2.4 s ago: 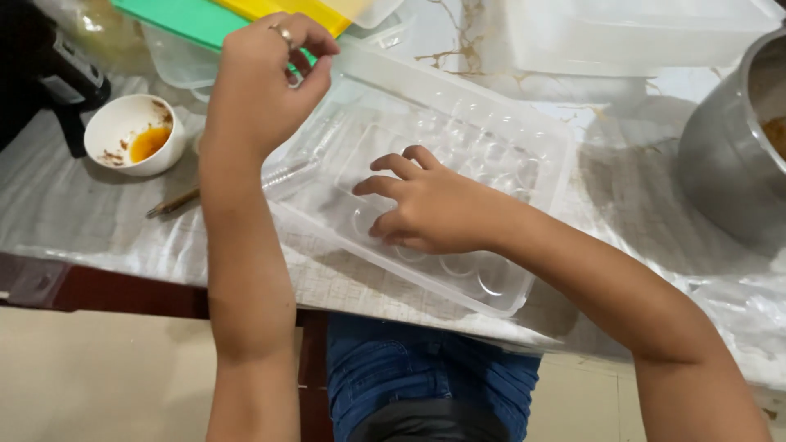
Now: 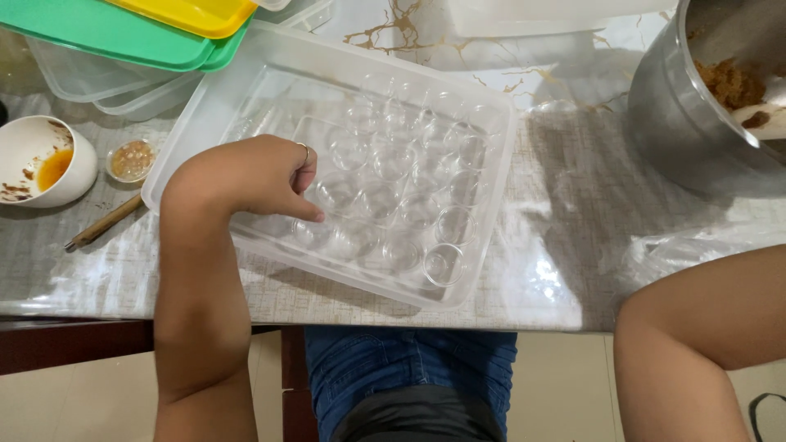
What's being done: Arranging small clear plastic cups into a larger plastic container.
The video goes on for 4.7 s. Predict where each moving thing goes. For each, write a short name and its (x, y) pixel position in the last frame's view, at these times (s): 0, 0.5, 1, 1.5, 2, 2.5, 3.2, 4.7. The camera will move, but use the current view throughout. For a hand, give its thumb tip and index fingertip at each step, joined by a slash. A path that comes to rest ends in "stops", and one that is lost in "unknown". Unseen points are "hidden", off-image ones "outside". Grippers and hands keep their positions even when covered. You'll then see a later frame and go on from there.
stack of clear plastic cups: (234, 178) (234, 178) (244, 153) (229, 127) (247, 108) (255, 114) (137, 30) (108, 34)
left hand: (315, 222)/(286, 192) (264, 159)/(230, 105) (238, 194)/(215, 171) (241, 196)/(200, 143) (238, 130)/(223, 116) (259, 149)/(231, 123) outside outside

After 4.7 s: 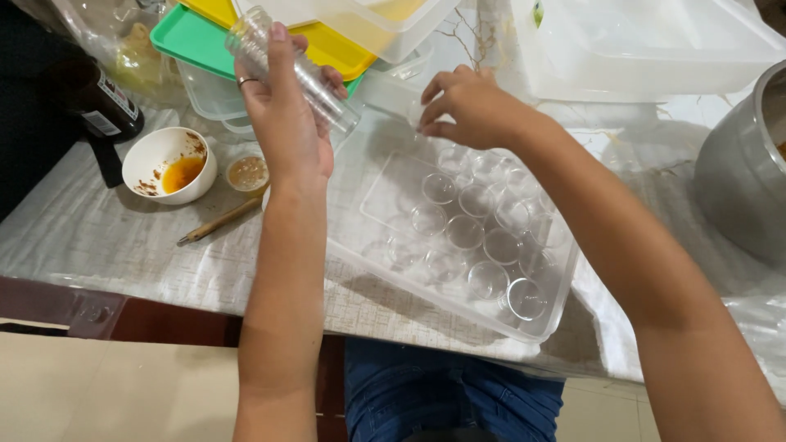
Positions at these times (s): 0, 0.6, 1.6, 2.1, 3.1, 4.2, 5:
stack of clear plastic cups: (297, 74) (356, 85) (357, 79) (368, 83) (315, 68) (305, 63) (306, 64)
small clear plastic cup: (421, 118) (423, 128) (482, 85) (436, 114) hidden (406, 147) (406, 147)
left hand: (271, 34)/(274, 36) (383, 87)/(356, 65) (404, 97)/(370, 51) (399, 96)/(364, 46) (358, 70)/(315, 35) (349, 67)/(309, 33) (351, 69)/(312, 34)
right hand: (427, 132)/(423, 131) (422, 137)/(426, 132) (481, 33)/(498, 36) (422, 86)/(424, 86) (439, 106)/(445, 103) (429, 136)/(433, 124) (430, 129)/(426, 122)

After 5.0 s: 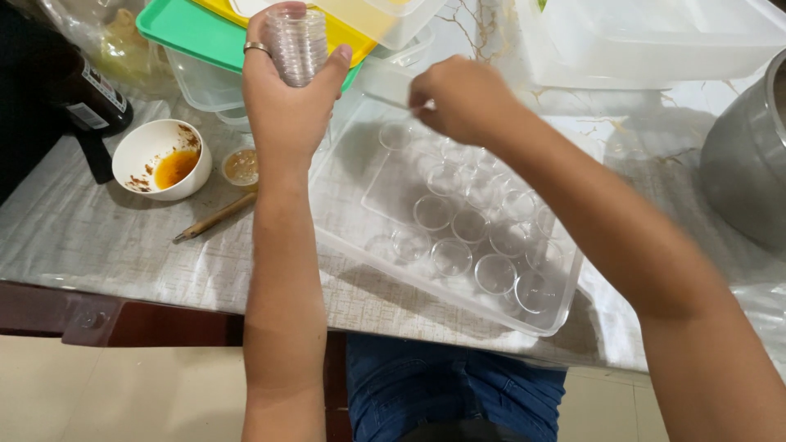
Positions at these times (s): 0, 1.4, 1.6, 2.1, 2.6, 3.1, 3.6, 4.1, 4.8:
stack of clear plastic cups: (297, 47) (380, 89) (369, 94) (310, 73) (363, 95) (305, 76) (314, 76) (365, 108) (362, 107)
small clear plastic cup: hidden hidden (412, 59) (399, 160) (408, 166) stops
small clear plastic cup: hidden hidden hidden hidden hidden (439, 105) (400, 193) (403, 203) (403, 203)
left hand: (345, 52)/(303, 14) (406, 114)/(386, 81) (396, 115)/(375, 84) (344, 77)/(309, 55) (390, 115)/(362, 85) (346, 93)/(318, 73) (349, 86)/(313, 63) (392, 136)/(366, 61) (395, 133)/(379, 86)
right hand: (425, 117)/(421, 110) (418, 102)/(411, 86) (419, 75)/(420, 68) (414, 177)/(413, 177) (393, 99)/(398, 66) (418, 102)/(420, 98) (418, 192)/(415, 201) (385, 105)/(390, 92) (411, 77)/(422, 79)

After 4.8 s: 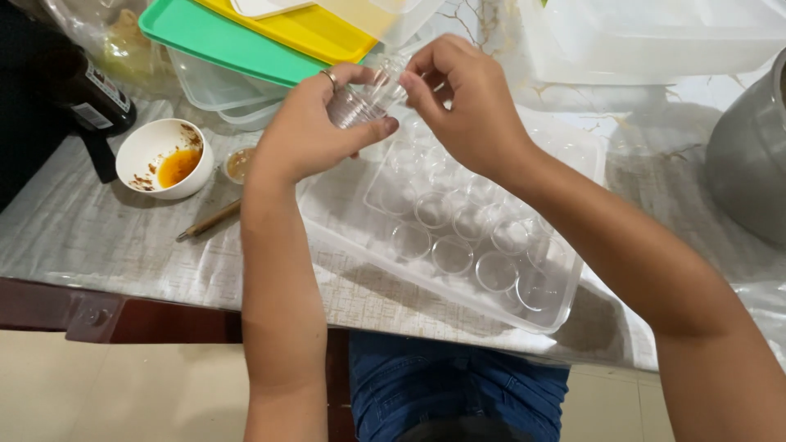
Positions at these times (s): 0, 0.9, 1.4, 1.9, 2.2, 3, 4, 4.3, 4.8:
stack of clear plastic cups: (360, 103) (336, 91) (337, 93) (307, 86) (252, 84) (276, 87) (271, 88) (277, 91) (282, 91)
small clear plastic cup: (391, 76) (385, 60) (387, 53) (380, 161) (377, 215) (383, 197) (367, 208) (354, 216) (348, 218)
left hand: (392, 129)/(377, 83) (386, 92)/(365, 89) (391, 92)/(364, 92) (359, 79)/(336, 67) (266, 15)/(250, 22) (313, 38)/(292, 40) (308, 45)/(288, 53) (315, 52)/(297, 58) (322, 55)/(301, 64)
right hand: (408, 73)/(419, 75) (408, 38)/(419, 46) (411, 33)/(423, 28) unknown

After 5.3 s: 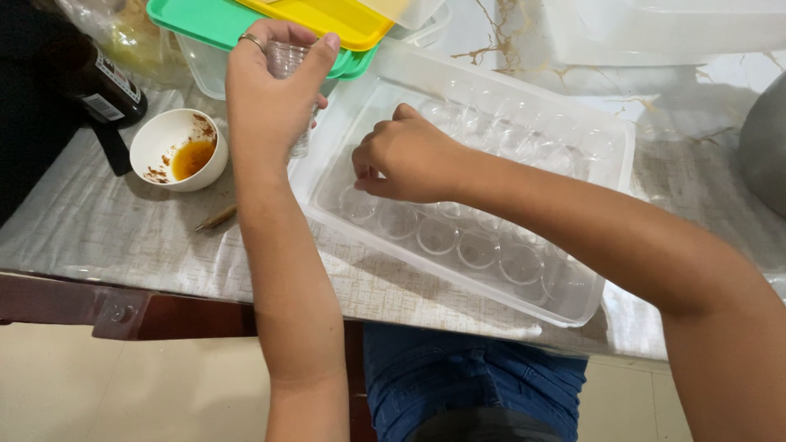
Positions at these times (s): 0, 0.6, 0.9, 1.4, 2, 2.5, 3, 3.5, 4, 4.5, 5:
stack of clear plastic cups: (290, 74) (344, 119) (346, 132) (347, 115) (363, 97) (287, 97) (349, 131) (340, 143) (338, 145) (447, 222) (467, 270)
small clear plastic cup: hidden hidden hidden hidden hidden (449, 35) (399, 97) (399, 104) (401, 108) (481, 175) (570, 251)
left hand: (333, 36)/(310, 44) (354, 46)/(354, 52) (362, 56)/(365, 62) (351, 34)/(358, 49) (388, 93)/(385, 84) (313, 52)/(315, 51) (384, 162)/(400, 129) (369, 187)/(395, 147) (376, 188)/(403, 154) (455, 268)/(488, 227) (473, 321)/(493, 280)
right hand: (363, 192)/(373, 187) (369, 103)/(368, 63) (380, 111)/(376, 109) (377, 62)/(379, 58) (402, 102)/(378, 54) (451, 51)/(442, 3) (424, 114)/(406, 62) (430, 125)/(412, 76) (434, 121)/(412, 79) (500, 200)/(490, 145) (554, 270)/(573, 213)

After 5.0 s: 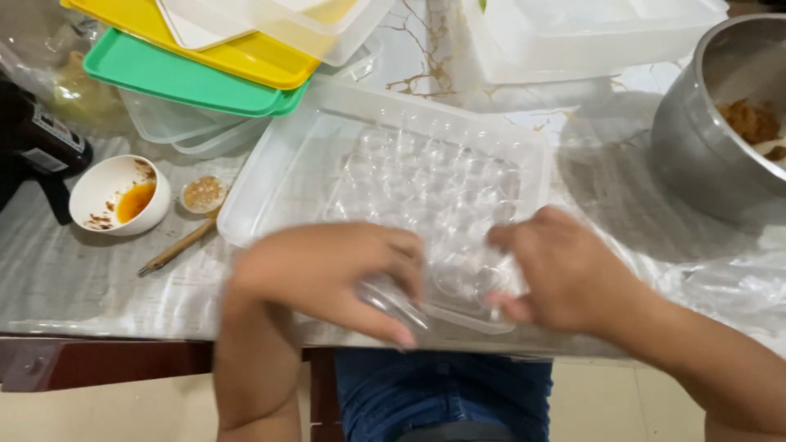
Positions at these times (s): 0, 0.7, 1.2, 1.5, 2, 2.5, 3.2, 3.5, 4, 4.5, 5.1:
stack of clear plastic cups: (391, 302) (476, 240) (493, 259) (491, 260) (475, 278) (455, 240) (331, 184) (177, 110) (178, 108) (181, 108) (188, 108)
small clear plastic cup: (497, 273) (547, 253) hidden hidden hidden (534, 256) (471, 171) (362, 155) (313, 197) (311, 199) (316, 204)
left hand: (394, 352)/(419, 309) (497, 262)/(509, 208) (491, 290)/(518, 208) (502, 284)/(506, 190) (493, 306)/(498, 205) (483, 272)/(483, 219) (378, 204)/(377, 150) (186, 67)/(167, 55) (201, 70)/(190, 78) (209, 71)/(196, 68) (212, 72)/(202, 76)
right hand: (487, 292)/(495, 237) (515, 257)/(530, 228) (496, 280)/(503, 228) (503, 281)/(510, 222) (506, 300)/(494, 259) (505, 267)/(510, 230) (438, 200)/(438, 147) (357, 176)/(333, 126) (322, 217)/(327, 186) (316, 219)/(308, 163) (318, 193)/(345, 155)

